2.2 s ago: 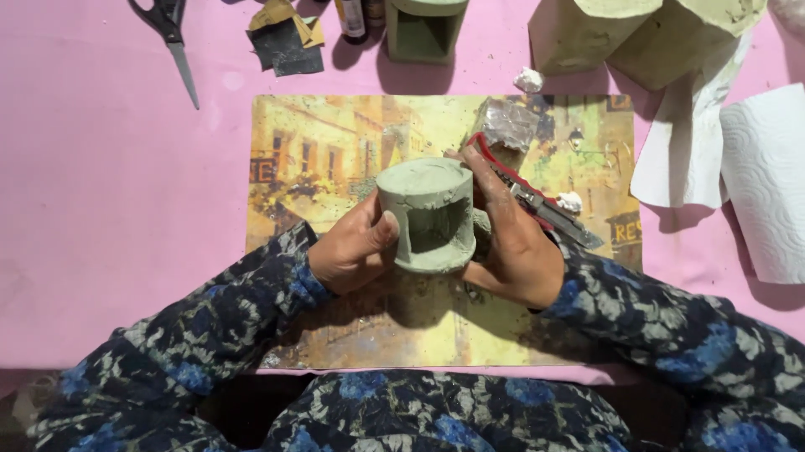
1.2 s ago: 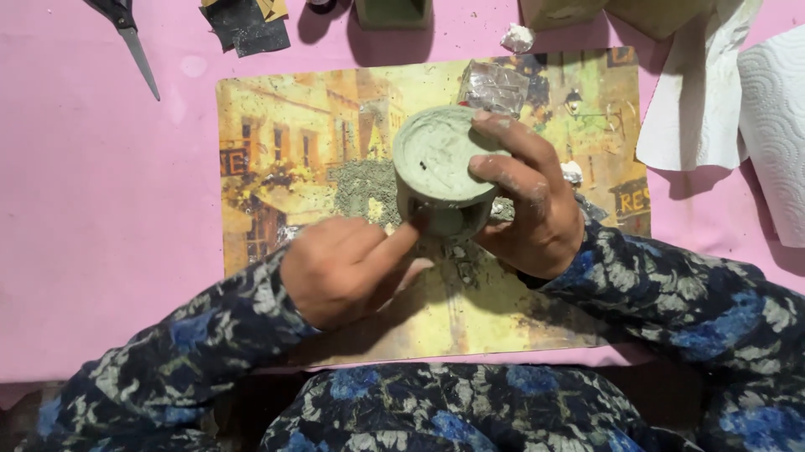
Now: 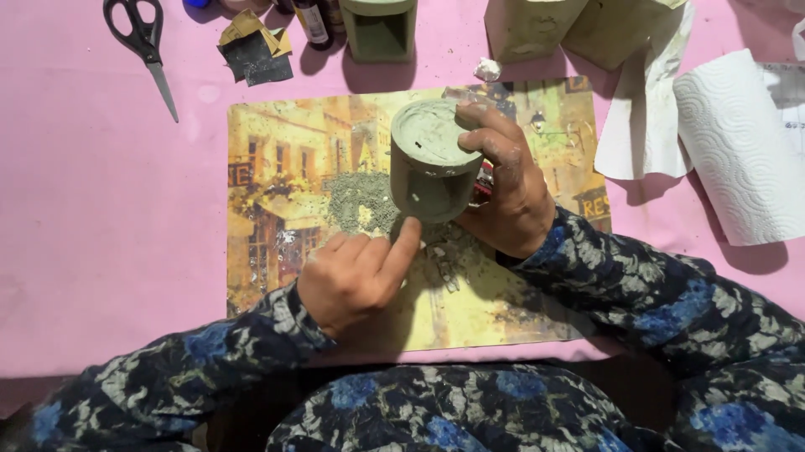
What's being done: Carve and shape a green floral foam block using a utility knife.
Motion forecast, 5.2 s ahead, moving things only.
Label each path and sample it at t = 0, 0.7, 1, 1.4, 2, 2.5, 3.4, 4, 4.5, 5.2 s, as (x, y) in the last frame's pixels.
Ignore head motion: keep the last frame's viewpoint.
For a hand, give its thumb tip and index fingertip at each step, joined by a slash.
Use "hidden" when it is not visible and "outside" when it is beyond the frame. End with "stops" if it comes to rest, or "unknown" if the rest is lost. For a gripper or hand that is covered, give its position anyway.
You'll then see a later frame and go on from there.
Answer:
green foam cylinder with window opening: (434, 161) (430, 162) (432, 160) (437, 147) (418, 188) (395, 196) (413, 199) (394, 178) (404, 178) (391, 183)
left hand: (399, 255)/(416, 217) (453, 268)/(423, 219) (473, 281)/(443, 205) (475, 277)/(458, 220) (434, 262)/(368, 121) (426, 264)/(364, 154) (424, 252)/(382, 182) (422, 227)/(366, 153) (424, 232)/(372, 158) (418, 245)/(362, 147)
right hand: (429, 199)/(467, 138) (432, 201)/(462, 142) (434, 193)/(464, 138) (435, 184)/(471, 127) (425, 237)/(445, 142) (436, 249)/(426, 218) (426, 286)/(400, 238) (427, 262)/(413, 220) (417, 275)/(405, 227) (420, 275)/(417, 195)

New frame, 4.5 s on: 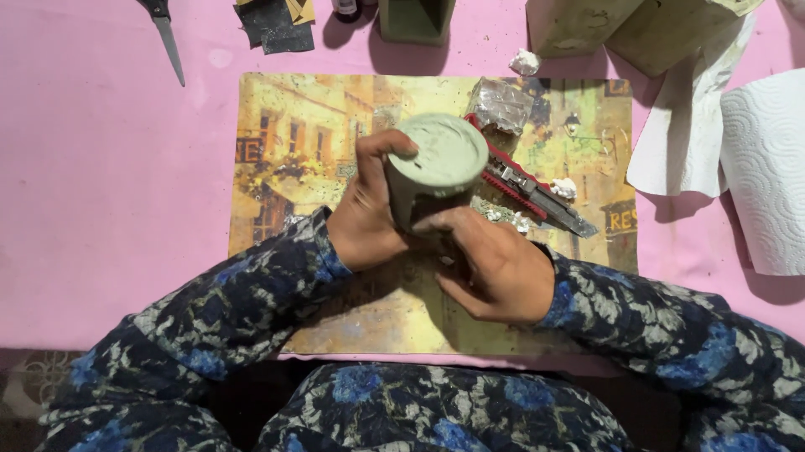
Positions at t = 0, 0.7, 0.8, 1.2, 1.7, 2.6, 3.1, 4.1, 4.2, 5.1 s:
green foam cylinder with window opening: (435, 171) (423, 175) (417, 168) (417, 166) (427, 198) (420, 191) (423, 196) (430, 204) (430, 199) (444, 235)
left hand: (448, 228)/(406, 147) (444, 242)/(399, 134) (443, 243)/(395, 133) (431, 224)/(392, 126) (440, 264)/(412, 138) (439, 247)/(405, 135) (418, 269)/(417, 139) (423, 283)/(421, 125) (427, 260)/(424, 122) (403, 151)/(462, 177)
right hand: (438, 272)/(432, 221) (443, 273)/(447, 189) (443, 294)/(442, 211) (437, 273)/(413, 215) (460, 264)/(464, 201) (458, 256)/(453, 209) (460, 247)/(451, 208) (455, 268)/(463, 152) (456, 261)/(468, 153) (480, 275)/(460, 185)

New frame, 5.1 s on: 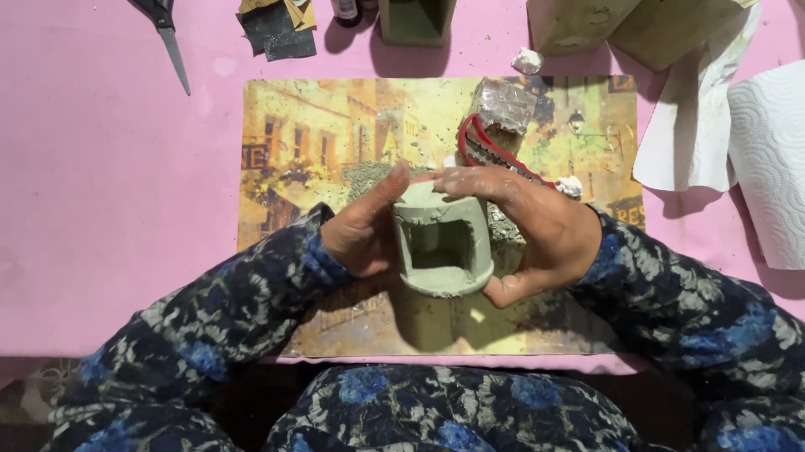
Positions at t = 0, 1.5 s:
green foam cylinder with window opening: (443, 239) (407, 191)
red utility knife: (513, 168) (685, 202)
left hand: (400, 156)/(461, 179) (375, 255)/(428, 112)
right hand: (480, 278)/(455, 189) (679, 189)/(701, 155)

